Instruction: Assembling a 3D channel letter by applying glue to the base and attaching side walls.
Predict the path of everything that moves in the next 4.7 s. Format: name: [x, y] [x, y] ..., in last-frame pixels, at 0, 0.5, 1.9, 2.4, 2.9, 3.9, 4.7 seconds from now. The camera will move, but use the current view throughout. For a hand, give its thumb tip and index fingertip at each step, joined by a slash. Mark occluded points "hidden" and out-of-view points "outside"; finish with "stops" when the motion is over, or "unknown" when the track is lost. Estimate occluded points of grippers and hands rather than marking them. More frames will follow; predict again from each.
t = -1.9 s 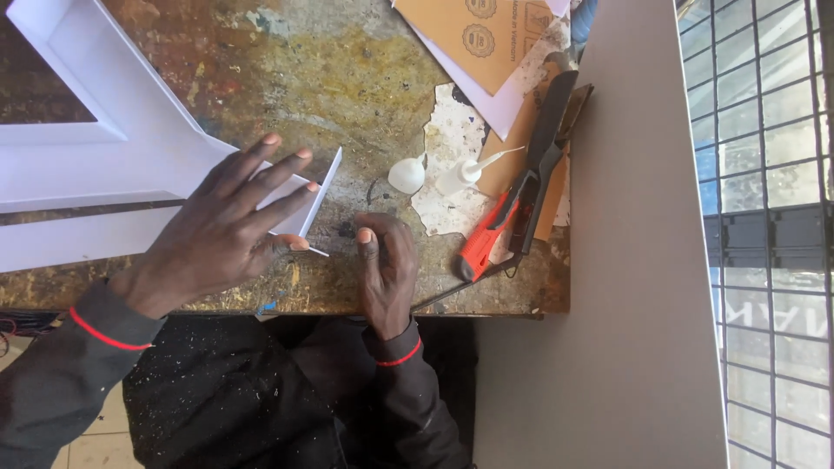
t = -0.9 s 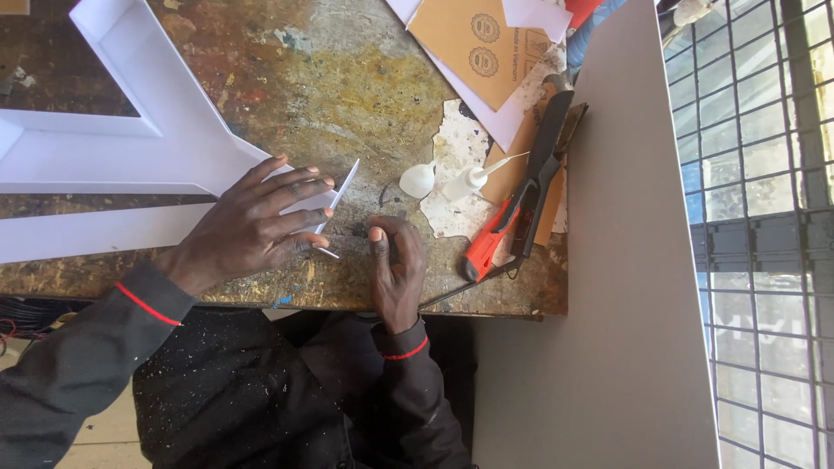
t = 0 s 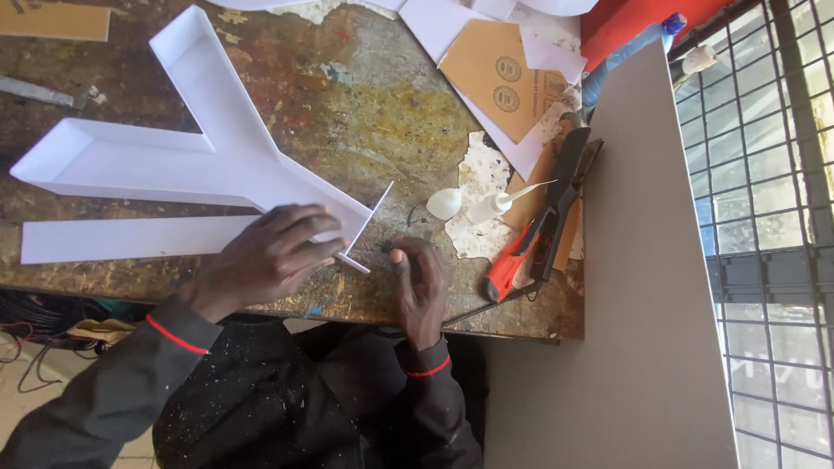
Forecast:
left hand: [322, 260]/[343, 246] [321, 259]/[330, 230] [348, 201]/[349, 210] [317, 245]/[328, 239] [313, 252]/[318, 250] [332, 260]/[331, 251] [337, 260]/[328, 259]
right hand: [397, 250]/[392, 242] [339, 269]/[351, 250] [334, 265]/[369, 219] [333, 264]/[355, 238] [335, 262]/[343, 255] [376, 202]/[384, 171] [350, 186]/[343, 186]

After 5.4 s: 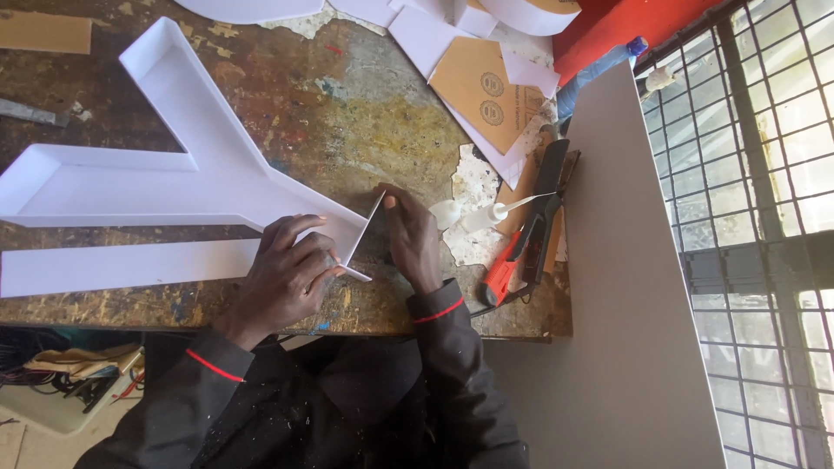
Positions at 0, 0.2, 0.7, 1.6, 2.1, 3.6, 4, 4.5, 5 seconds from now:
left hand: [342, 270]/[332, 271] [342, 270]/[332, 270] [339, 269]/[333, 266] [306, 256]/[313, 255] [279, 248]/[307, 257] [320, 263]/[351, 259] [333, 270]/[354, 259] [334, 203]/[339, 203] [328, 200]/[336, 214]
right hand: [387, 198]/[376, 185] [386, 202]/[377, 187] [387, 201]/[379, 184] [371, 282]/[371, 286] [375, 281]/[373, 289] [381, 224]/[381, 190] [370, 229]/[382, 190] [368, 232]/[369, 227] [369, 226]/[366, 223]

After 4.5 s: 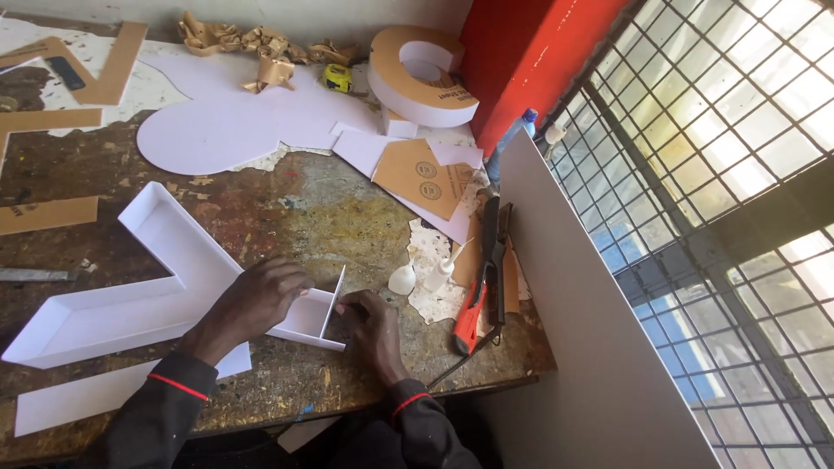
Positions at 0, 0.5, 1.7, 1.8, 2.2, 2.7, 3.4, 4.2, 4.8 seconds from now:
white Y-shaped channel letter: [212, 289] [212, 298] [209, 285] [206, 286] [207, 292] [205, 293] [204, 291] [232, 256] [205, 256]
left hand: [304, 290]/[310, 289] [297, 288]/[305, 298] [251, 317]/[243, 302] [246, 323]/[247, 320] [238, 331]/[237, 321] [217, 347]/[213, 327] [239, 328]/[209, 299] [243, 320]/[245, 280] [209, 280]/[230, 240]
right hand: [337, 308]/[337, 304] [338, 303]/[335, 301] [347, 309]/[340, 307] [343, 310]/[339, 308] [343, 310]/[337, 310] [298, 290]/[299, 267] [300, 310]/[303, 303] [373, 350]/[394, 314] [282, 449]/[308, 358]

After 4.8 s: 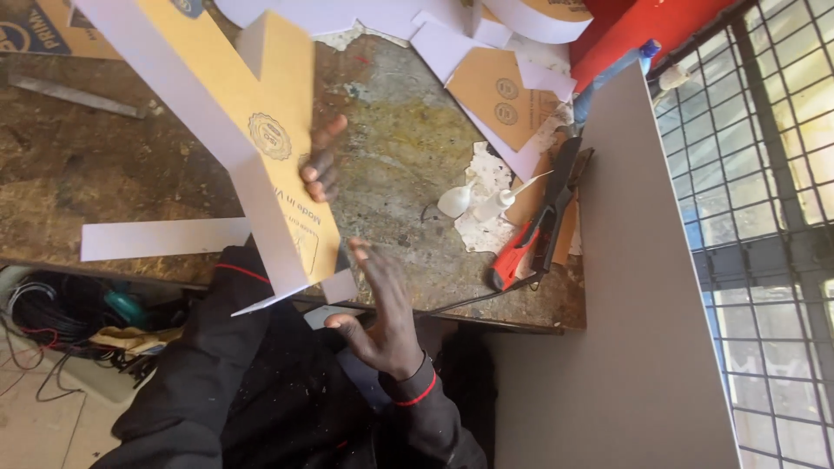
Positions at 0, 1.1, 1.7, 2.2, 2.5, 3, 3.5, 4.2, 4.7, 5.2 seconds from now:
white Y-shaped channel letter: [267, 124] [234, 158] [245, 161] [250, 153] [270, 157] [310, 133] [347, 152] [319, 153] [351, 135] [355, 139]
left hand: [269, 149]/[292, 113] [251, 193]/[295, 174] [248, 206]/[295, 168] [259, 182]/[303, 146] [202, 118]/[247, 75] [269, 128]/[273, 112] [358, 154]/[342, 144] [300, 185]/[285, 148] [321, 159]/[318, 156] [350, 177]/[338, 159]
right hand: [319, 323]/[357, 247] [330, 304]/[316, 278] [271, 316]/[283, 267] [365, 294]/[347, 274] [389, 299]/[362, 276] [359, 296]/[366, 264] [397, 265]/[393, 257] [399, 251]/[402, 255] [415, 241]/[423, 224] [355, 245]/[379, 202]

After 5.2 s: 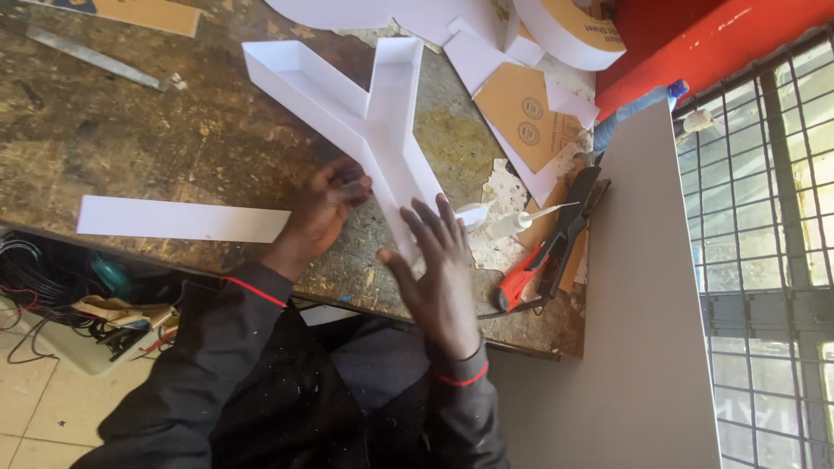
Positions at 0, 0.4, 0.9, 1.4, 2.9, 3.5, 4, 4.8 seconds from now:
white Y-shaped channel letter: [384, 143] [380, 136] [354, 139] [371, 151] [399, 176] [389, 189] [381, 185] [375, 160]
left hand: [371, 180]/[360, 159] [382, 176]/[360, 144] [263, 53]/[250, 43] [340, 184]/[378, 184] outside [197, 2]/[249, 47] [237, 88]/[212, 64] [360, 214]/[342, 179]
right hand: [375, 252]/[403, 211] [369, 218]/[397, 160] [407, 248]/[407, 200] [425, 283]/[419, 244] [398, 304]/[405, 264] [400, 299]/[401, 262] [370, 272]/[382, 236] [419, 249]/[414, 235]

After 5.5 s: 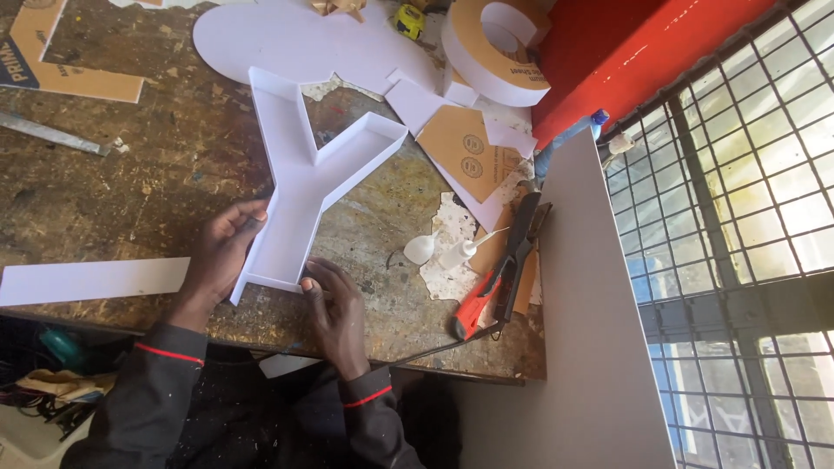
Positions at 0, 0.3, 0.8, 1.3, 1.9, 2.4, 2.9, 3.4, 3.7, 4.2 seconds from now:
white Y-shaped channel letter: [300, 186] [301, 190] [305, 188] [316, 181] [315, 180] [321, 178] [322, 172] stops
left hand: [264, 215]/[268, 201] [254, 245]/[259, 235] [254, 260]/[261, 235] [289, 260]/[281, 233] [288, 271]/[290, 249] [307, 257]/[302, 233] [306, 285]/[307, 259] [289, 269]/[290, 241] [271, 182]/[269, 164] [244, 143]/[247, 135]
right hand: [303, 279]/[304, 265] [300, 286]/[300, 277] [324, 288]/[327, 263] [349, 277]/[362, 253] [364, 278]/[381, 252] [368, 280]/[399, 251] [368, 279]/[401, 249] [375, 274]/[394, 254] stops

